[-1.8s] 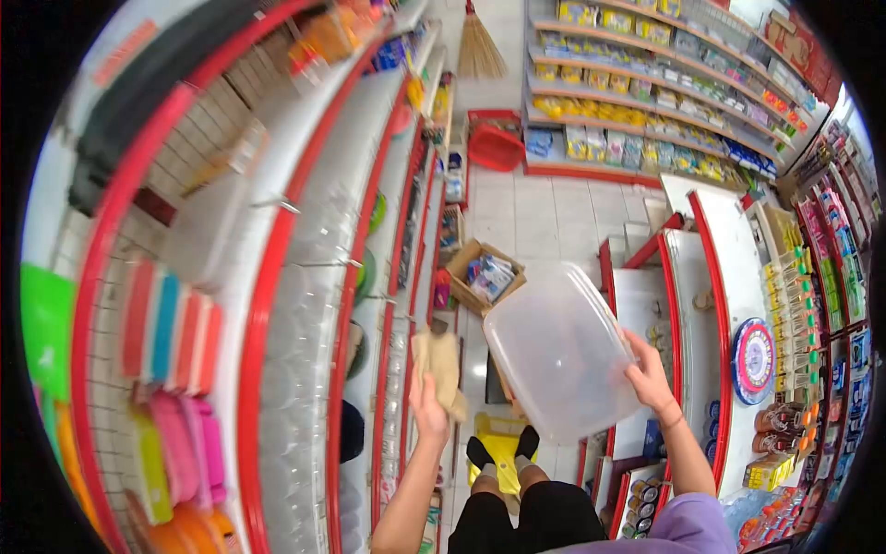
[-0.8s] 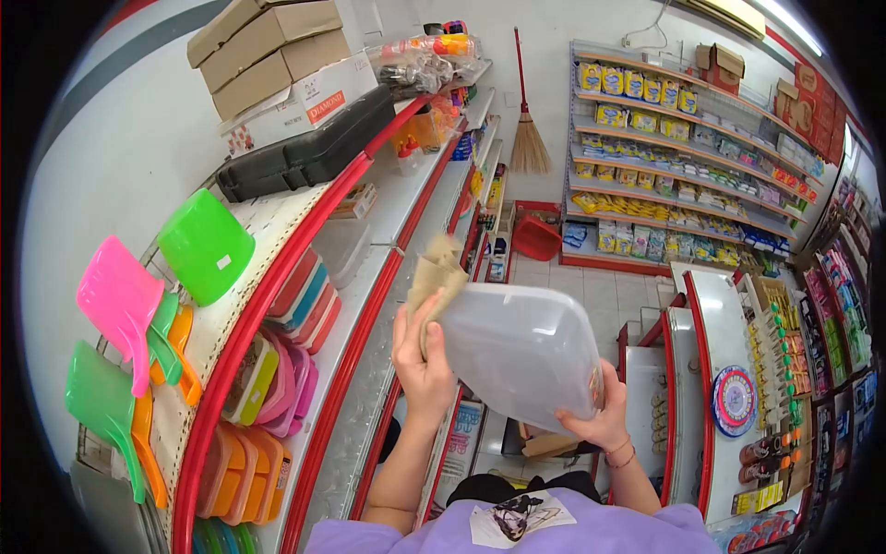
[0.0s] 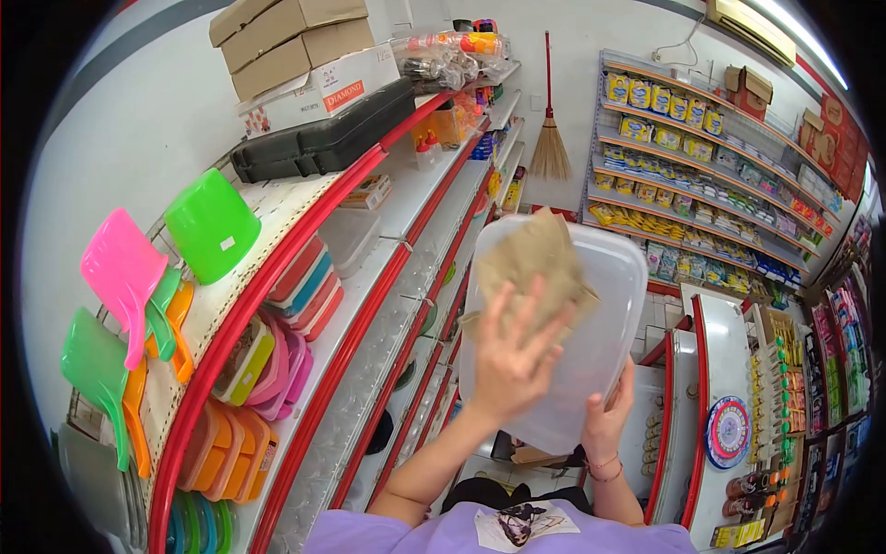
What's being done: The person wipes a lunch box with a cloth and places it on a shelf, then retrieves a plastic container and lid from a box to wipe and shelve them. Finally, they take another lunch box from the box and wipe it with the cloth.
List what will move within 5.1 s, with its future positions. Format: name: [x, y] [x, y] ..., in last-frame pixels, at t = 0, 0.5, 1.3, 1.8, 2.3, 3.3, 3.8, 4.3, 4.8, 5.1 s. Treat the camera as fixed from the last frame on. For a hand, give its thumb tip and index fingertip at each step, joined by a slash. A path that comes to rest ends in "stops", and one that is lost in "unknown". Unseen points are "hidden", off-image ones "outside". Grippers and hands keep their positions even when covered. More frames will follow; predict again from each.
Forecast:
translucent plastic lunch box: [554, 332] [566, 335] [585, 319] [555, 329] [566, 333] [559, 393] [501, 374] [514, 412] [515, 353] [533, 376]
beige cloth: [530, 274] [514, 295] [515, 381] [558, 422] [488, 407] [443, 373] [562, 430] [410, 313] [394, 333] [419, 358]
left hand: [554, 345]/[565, 307] [563, 339]/[570, 295] [545, 418]/[557, 394] [583, 442]/[598, 430] [480, 412]/[475, 378] [462, 384]/[449, 352] [562, 441]/[580, 425] [395, 329]/[411, 314] [395, 377]/[424, 336] [408, 382]/[425, 349]
right hand: [592, 391]/[613, 347] [606, 387]/[624, 345] [653, 357]/[634, 342] [634, 338]/[593, 334] [641, 352]/[603, 347] [635, 431]/[626, 371] [562, 465]/[587, 419] [584, 479]/[589, 452] [668, 389]/[641, 335] [640, 375]/[607, 359]

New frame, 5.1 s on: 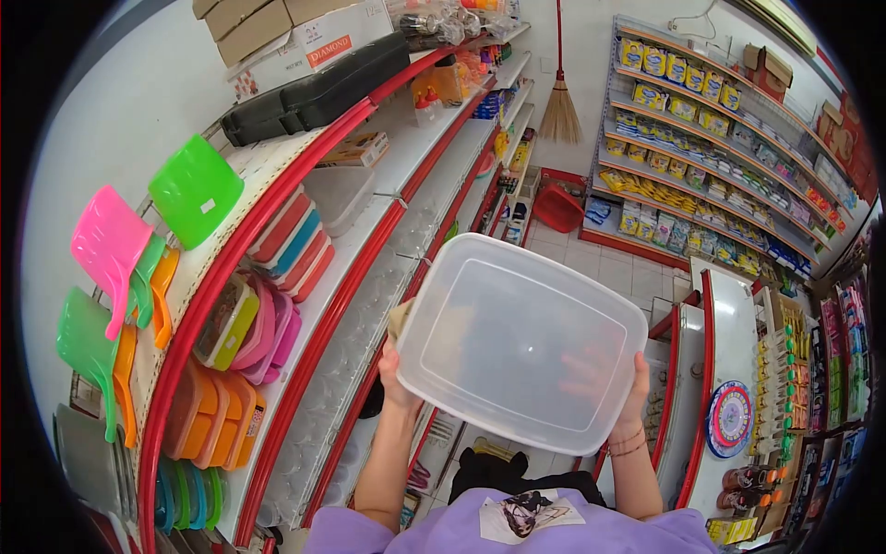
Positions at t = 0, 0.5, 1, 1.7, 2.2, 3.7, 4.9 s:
translucent plastic lunch box: [522, 343] [517, 355] [547, 335] [549, 319] [573, 302] [543, 280] [344, 183]
beige cloth: [400, 319] [448, 288] [479, 265] [544, 320] [566, 373] [450, 358] [379, 413]
left hand: [386, 345]/[408, 310] [481, 305]/[473, 274] [499, 274]/[485, 237] [566, 344]/[562, 303] [582, 401]/[589, 361] [462, 385]/[460, 358] [389, 419]/[390, 411]
right hand: [641, 350]/[606, 329] [594, 378]/[582, 336] [627, 379]/[619, 330] [648, 367]/[625, 322] [678, 355]/[656, 312] [618, 329]/[611, 304] [357, 162]/[376, 163]

